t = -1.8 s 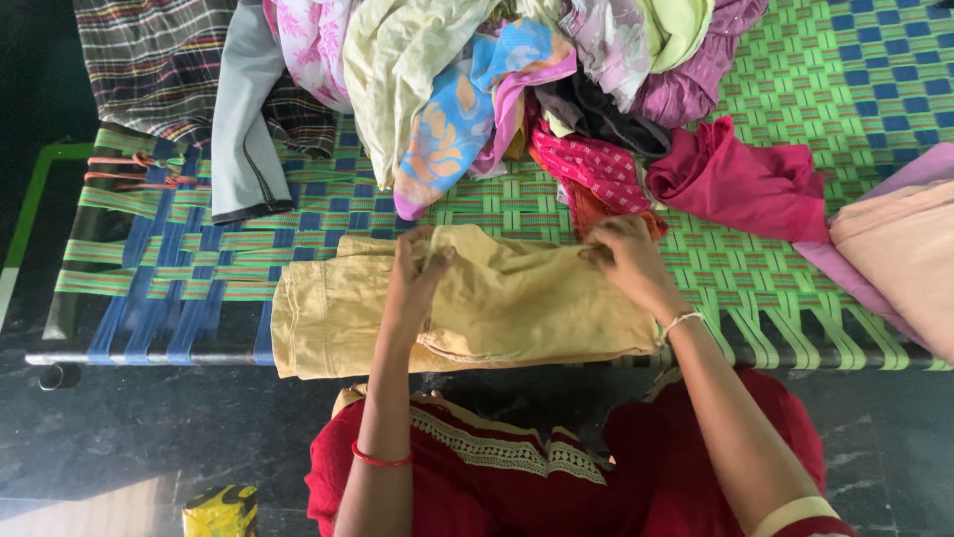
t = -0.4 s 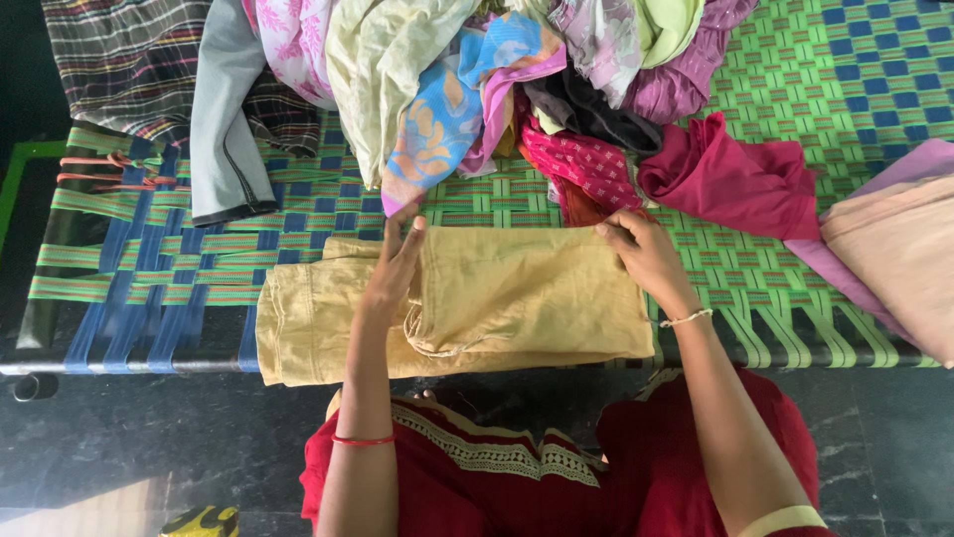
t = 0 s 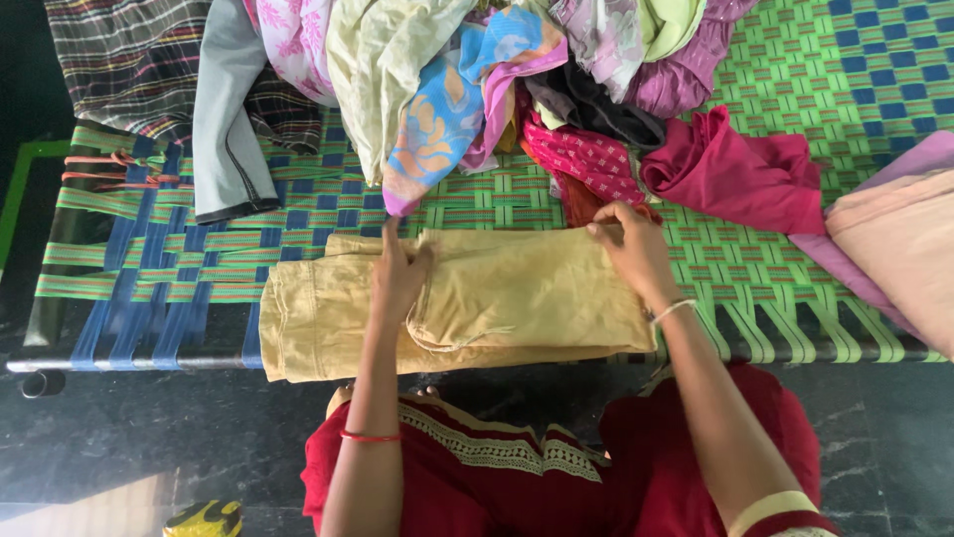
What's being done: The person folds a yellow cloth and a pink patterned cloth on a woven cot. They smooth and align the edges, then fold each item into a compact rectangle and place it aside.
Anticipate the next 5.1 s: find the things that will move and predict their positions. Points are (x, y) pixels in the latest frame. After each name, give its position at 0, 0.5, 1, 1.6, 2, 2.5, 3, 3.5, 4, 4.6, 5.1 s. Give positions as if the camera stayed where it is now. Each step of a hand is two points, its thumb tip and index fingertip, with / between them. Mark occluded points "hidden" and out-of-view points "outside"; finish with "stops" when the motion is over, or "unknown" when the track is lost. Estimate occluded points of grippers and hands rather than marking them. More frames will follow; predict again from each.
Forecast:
yellow cloth: (462, 300) (463, 299) (478, 303) (465, 304) (448, 275) (425, 302) (532, 301) stops
left hand: (434, 245)/(395, 210) (513, 301)/(509, 253) (459, 273)/(417, 237) (465, 275)/(411, 232) (400, 246)/(364, 189) (320, 304)/(262, 281) (434, 288)/(393, 243) (554, 344)/(533, 279) (466, 288)/(435, 256) (515, 304)/(493, 267) (429, 275)/(393, 230)
right hand: (585, 224)/(596, 214) (520, 313)/(514, 276) (605, 260)/(646, 215) (543, 338)/(549, 273) (556, 334)/(540, 254) (568, 325)/(547, 268) (659, 358)/(661, 281) (500, 308)/(509, 266) (614, 266)/(644, 230) (543, 315)/(562, 272) (578, 289)/(602, 251)

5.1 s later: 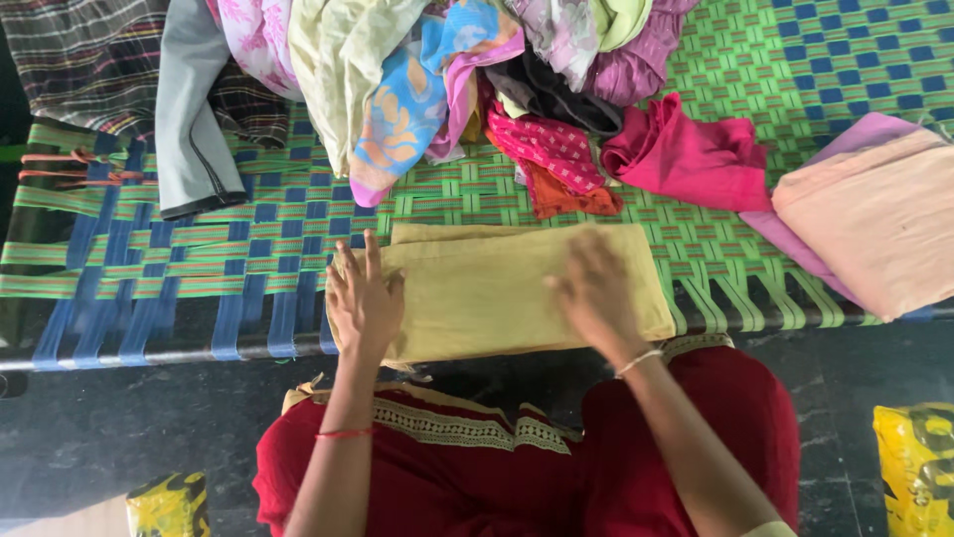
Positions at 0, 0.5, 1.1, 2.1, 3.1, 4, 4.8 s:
yellow cloth: (501, 294) (507, 297) (504, 299) (517, 292) (516, 286) (468, 283) (447, 274)
left hand: (402, 270)/(366, 227) (434, 286)/(389, 242) (389, 288)/(348, 258) (441, 288)/(430, 256) (514, 315)/(502, 268) (497, 285)/(468, 228) (534, 354)/(519, 299)
right hand: (549, 279)/(571, 242) (505, 280)/(519, 239) (624, 271)/(667, 234) (558, 269)/(580, 227) (635, 269)/(672, 235) (548, 284)/(541, 226) (520, 294)/(528, 243)

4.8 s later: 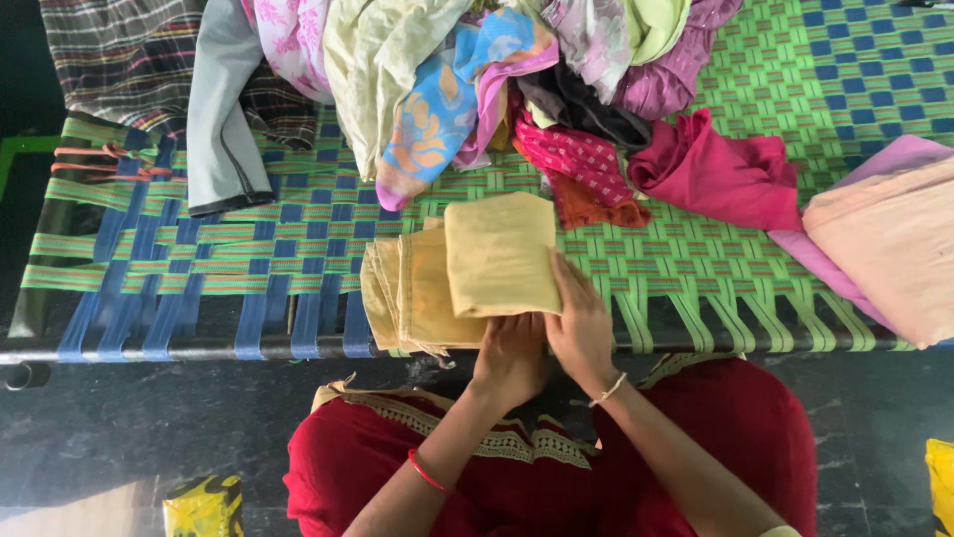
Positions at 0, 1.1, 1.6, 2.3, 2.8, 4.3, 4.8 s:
yellow cloth: (470, 274) (454, 285) (521, 280) (529, 291) (530, 289) (531, 255) (528, 293)
left hand: (550, 358)/(538, 302) (483, 322)/(529, 304) (612, 403)/(580, 375) (554, 358)/(517, 269) (537, 378)/(513, 274) (512, 308)/(517, 264) (490, 287)/(482, 273)
right hand: (542, 298)/(555, 248) (461, 348)/(453, 295) (534, 341)/(527, 298) (527, 277)/(528, 235) (522, 313)/(523, 270) (601, 272)/(620, 207) (519, 328)/(529, 279)

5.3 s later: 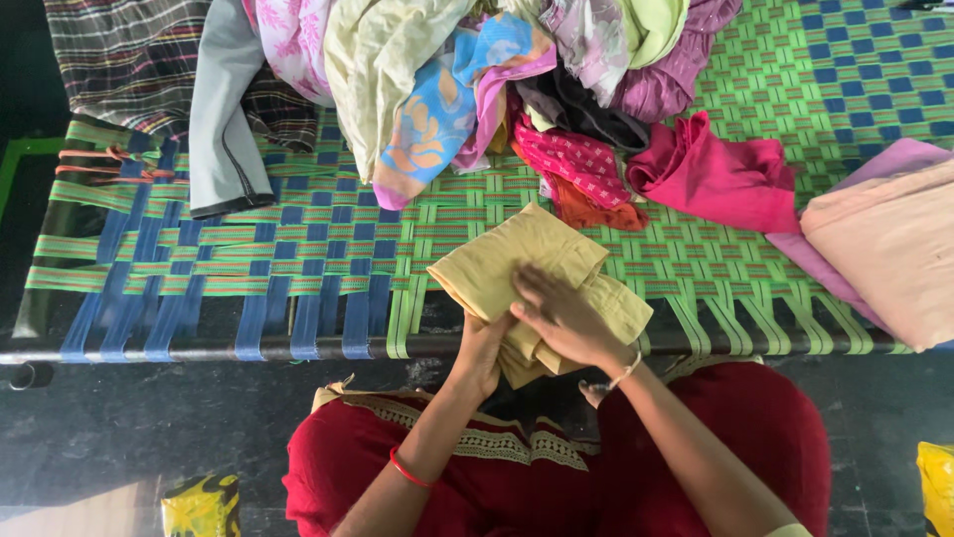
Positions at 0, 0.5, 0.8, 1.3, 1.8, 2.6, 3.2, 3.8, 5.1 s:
yellow cloth: (537, 291) (518, 287) (517, 268) (652, 190) outside (951, 255) stops
pink patterned cloth with orange lining: (575, 172) (575, 172) (575, 172) (575, 172) (575, 172) (575, 172) (554, 180) (484, 259) (557, 361)
left hand: (516, 305)/(498, 283) (508, 303)/(485, 283) (483, 292)/(479, 268) (491, 277)/(493, 243) (534, 277)/(527, 245) (515, 267)/(518, 255) (499, 268)/(502, 256) (465, 299)/(477, 279) (604, 519)/(617, 520)
right hand: (516, 309)/(519, 274) (561, 264)/(570, 244) (583, 256)/(561, 259) (714, 214)/(711, 193) outside (605, 234)/(607, 211) (578, 221)/(568, 222) (529, 325)/(516, 321) (552, 276)/(541, 248)

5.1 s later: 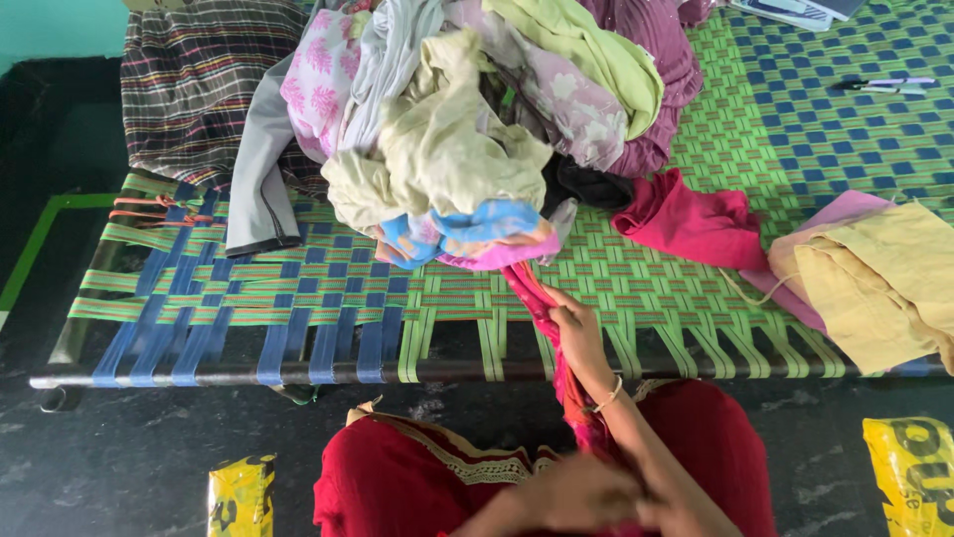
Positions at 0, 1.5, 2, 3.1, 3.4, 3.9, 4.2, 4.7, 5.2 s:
pink patterned cloth with orange lining: (563, 358) (550, 308) (512, 325) (546, 323) (544, 317) (552, 318) (540, 325) (561, 332) (553, 311)
left hand: (612, 514)/(624, 516) (431, 318)/(433, 309) (479, 346)/(481, 332) (503, 359)/(488, 365) (510, 345)/(508, 320) (503, 348)/(494, 314) (479, 344)/(451, 303) (457, 382)/(470, 365) (482, 315)/(476, 290)
right hand: (551, 310)/(540, 287) (719, 317)/(706, 282) (548, 320)/(553, 285) (579, 290)/(580, 263) (570, 284)/(569, 267) (538, 365)/(531, 338) (558, 323)/(556, 312) (605, 282)/(595, 268) (547, 334)/(536, 321)

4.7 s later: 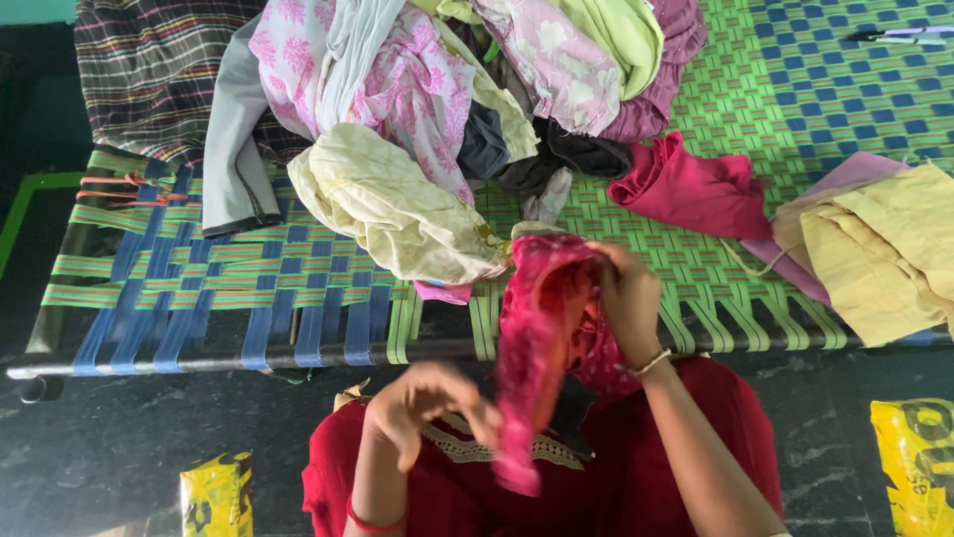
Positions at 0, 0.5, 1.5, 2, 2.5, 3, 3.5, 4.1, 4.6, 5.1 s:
pink patterned cloth with orange lining: (552, 321) (547, 301) (521, 299) (506, 298) (506, 300) (522, 306) (518, 306) (526, 312) (516, 312) (534, 301)
left hand: (444, 369)/(458, 350) (470, 295)/(464, 268) (459, 350)/(430, 247) (436, 301)/(425, 261) (442, 302)/(412, 244) (435, 297)/(427, 302) (458, 308)/(421, 241) (455, 325)/(440, 265) (421, 303)/(419, 271) (507, 331)/(513, 290)
right hand: (602, 256)/(593, 241) (540, 314)/(528, 302) (567, 271)/(573, 234) (551, 273)/(560, 227) (551, 285)/(554, 247) (576, 267)/(570, 259) (567, 275)/(564, 254) (573, 271)/(573, 238) (562, 273)/(562, 259) (526, 319)/(513, 303)

